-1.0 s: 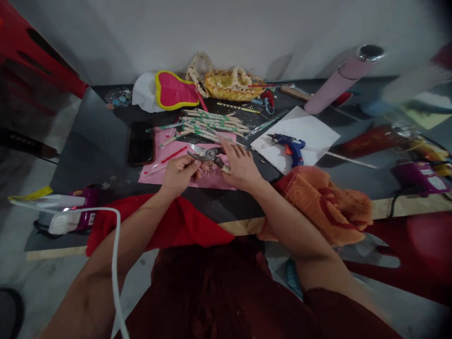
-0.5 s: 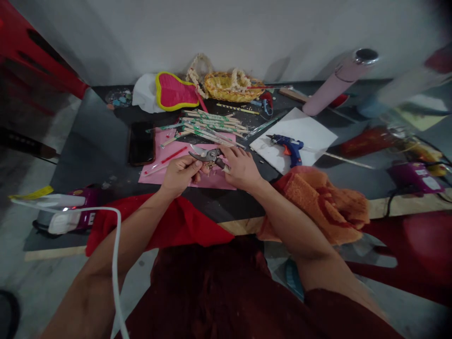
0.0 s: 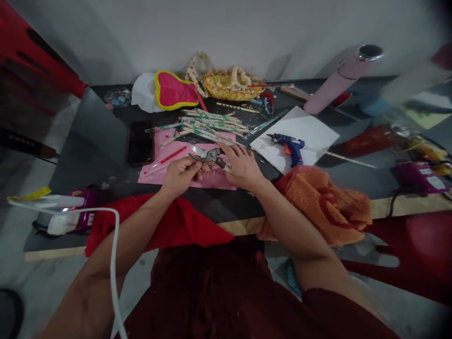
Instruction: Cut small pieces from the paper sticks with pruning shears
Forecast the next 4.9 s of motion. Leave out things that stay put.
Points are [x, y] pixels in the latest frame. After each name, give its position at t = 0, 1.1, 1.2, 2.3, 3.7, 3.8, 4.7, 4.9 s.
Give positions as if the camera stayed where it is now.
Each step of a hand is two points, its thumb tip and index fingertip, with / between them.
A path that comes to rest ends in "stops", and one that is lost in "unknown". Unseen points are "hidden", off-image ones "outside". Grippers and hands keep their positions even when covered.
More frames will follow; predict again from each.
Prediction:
short rolled paper stick: [197, 161] [201, 172] [201, 172] [196, 162] stops
left hand: [202, 162]/[206, 169] [205, 175]/[206, 178] [204, 175]/[205, 179] [204, 162]/[203, 168] [202, 163]/[202, 167] [203, 162]/[203, 166] stops
right hand: [223, 166]/[219, 143] [226, 173]/[212, 150] [226, 174]/[212, 150] [226, 166]/[218, 143] [224, 167]/[216, 148] [226, 166]/[218, 145] [225, 166]/[217, 155] [225, 165]/[217, 156]

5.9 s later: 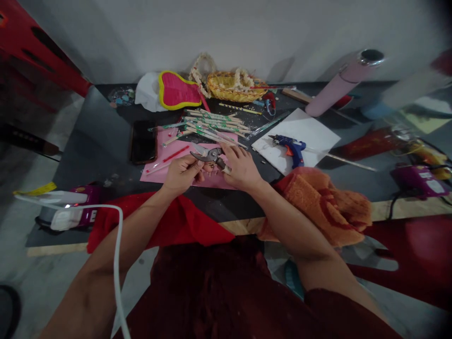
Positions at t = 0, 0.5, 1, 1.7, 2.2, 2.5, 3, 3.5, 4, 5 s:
right hand: [220, 166]/[220, 142] [223, 165]/[219, 147] [223, 167]/[220, 144] [223, 165]/[218, 147] [224, 167]/[219, 145] stops

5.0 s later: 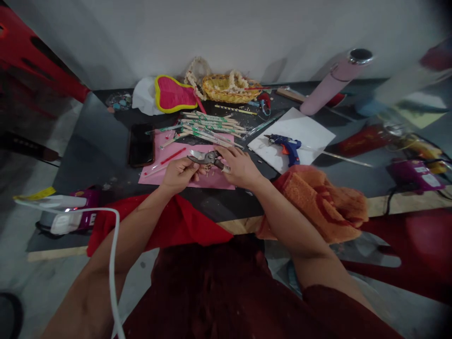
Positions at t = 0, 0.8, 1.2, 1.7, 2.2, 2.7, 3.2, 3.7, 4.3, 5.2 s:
pruning shears with red and black handles: [214, 158] [214, 160] [218, 152] [235, 144] [241, 152] stops
short rolled paper stick: [196, 163] [196, 162] [191, 154] [190, 152] [176, 147] [178, 147] [188, 152] [190, 152] [195, 156] [194, 157]
left hand: [201, 164]/[204, 171] [199, 163]/[202, 170] [196, 156]/[200, 160] [194, 154]/[196, 152] [181, 147]/[181, 142] [182, 147]/[180, 148] [191, 155]/[192, 153] [193, 154]/[193, 153] [196, 158]/[199, 155] [196, 159]/[198, 156]
right hand: [223, 168]/[215, 147] [222, 168]/[214, 153] [223, 161]/[221, 144] [234, 152]/[240, 139] [213, 146]/[211, 139] [207, 139]/[205, 139] [218, 161]/[213, 163] [224, 161]/[213, 162] [225, 159]/[215, 159] [224, 164]/[217, 164]

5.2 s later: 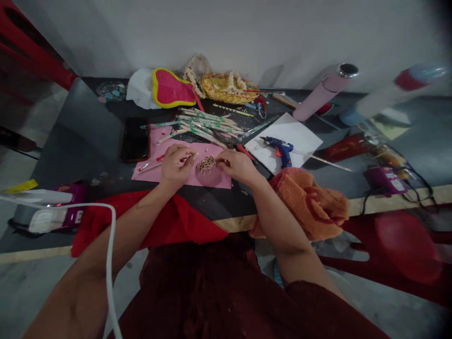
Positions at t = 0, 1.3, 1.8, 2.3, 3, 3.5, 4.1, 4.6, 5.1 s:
short rolled paper stick: [193, 154] [206, 163] stops
left hand: [195, 157]/[196, 154] [204, 166]/[205, 165] stops
right hand: [221, 164]/[215, 162] [209, 164]/[207, 156] [210, 165]/[204, 154] [211, 162]/[209, 163] [214, 161]/[212, 164] [213, 164]/[211, 166] [215, 167]/[210, 168] [215, 161]/[210, 161] [212, 165]/[208, 166]

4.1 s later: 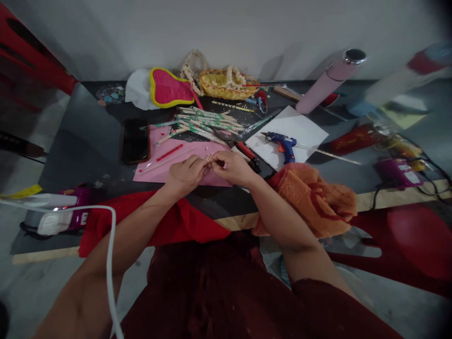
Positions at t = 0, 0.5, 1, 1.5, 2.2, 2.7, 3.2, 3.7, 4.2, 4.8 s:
short rolled paper stick: [209, 161] [207, 161] [206, 161] [200, 158] [196, 158] [204, 166] [204, 169] [203, 161] stops
left hand: [203, 168]/[206, 166] [203, 165]/[205, 164] [204, 166]/[206, 166] [201, 161]/[201, 164] [200, 159]/[199, 162] [206, 168]/[204, 173] [208, 171]/[204, 176] [205, 163]/[202, 168] stops
right hand: [215, 166]/[209, 166] [214, 160]/[209, 160] [211, 164]/[208, 165] [231, 147]/[231, 143] [229, 145]/[226, 143] [210, 164]/[204, 164] stops

